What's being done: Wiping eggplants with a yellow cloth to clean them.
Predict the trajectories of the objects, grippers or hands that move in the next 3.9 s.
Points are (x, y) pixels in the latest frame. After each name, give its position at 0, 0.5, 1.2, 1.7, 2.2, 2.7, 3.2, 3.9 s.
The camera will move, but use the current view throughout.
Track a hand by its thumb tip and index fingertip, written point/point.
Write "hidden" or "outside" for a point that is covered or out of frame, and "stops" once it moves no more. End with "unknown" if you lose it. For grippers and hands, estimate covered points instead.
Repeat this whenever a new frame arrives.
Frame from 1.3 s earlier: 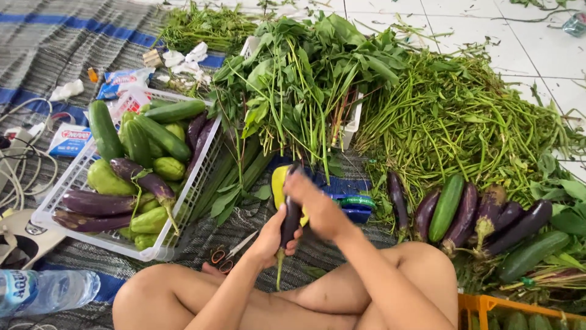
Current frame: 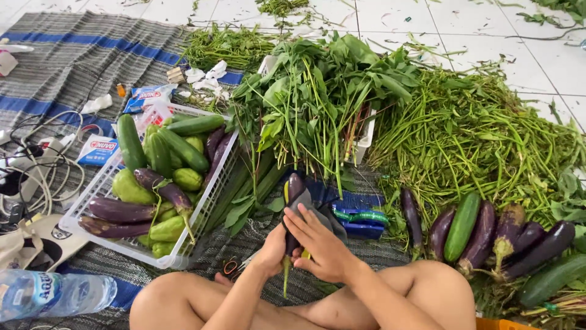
long purple eggplant: (293, 215) (323, 238) (278, 215) (303, 245) (306, 256) (279, 211) (308, 211) (379, 181)
yellow and gray cloth: (309, 213) (307, 233) (325, 233) (317, 247) (323, 252) (315, 255) (307, 267) (318, 251)
left hand: (291, 219)/(305, 239) (311, 235)/(324, 256) (279, 213)/(284, 213) (295, 220)/(310, 238) (305, 232)/(311, 255) (264, 198)/(281, 218) (289, 212)/(297, 212) (302, 250)/(303, 245)
right hand: (291, 262)/(285, 217) (340, 185)/(331, 210) (283, 246)/(287, 210) (308, 211)/(300, 190) (305, 219)/(299, 216) (296, 229)/(288, 226) (320, 197)/(308, 215) (401, 177)/(378, 183)

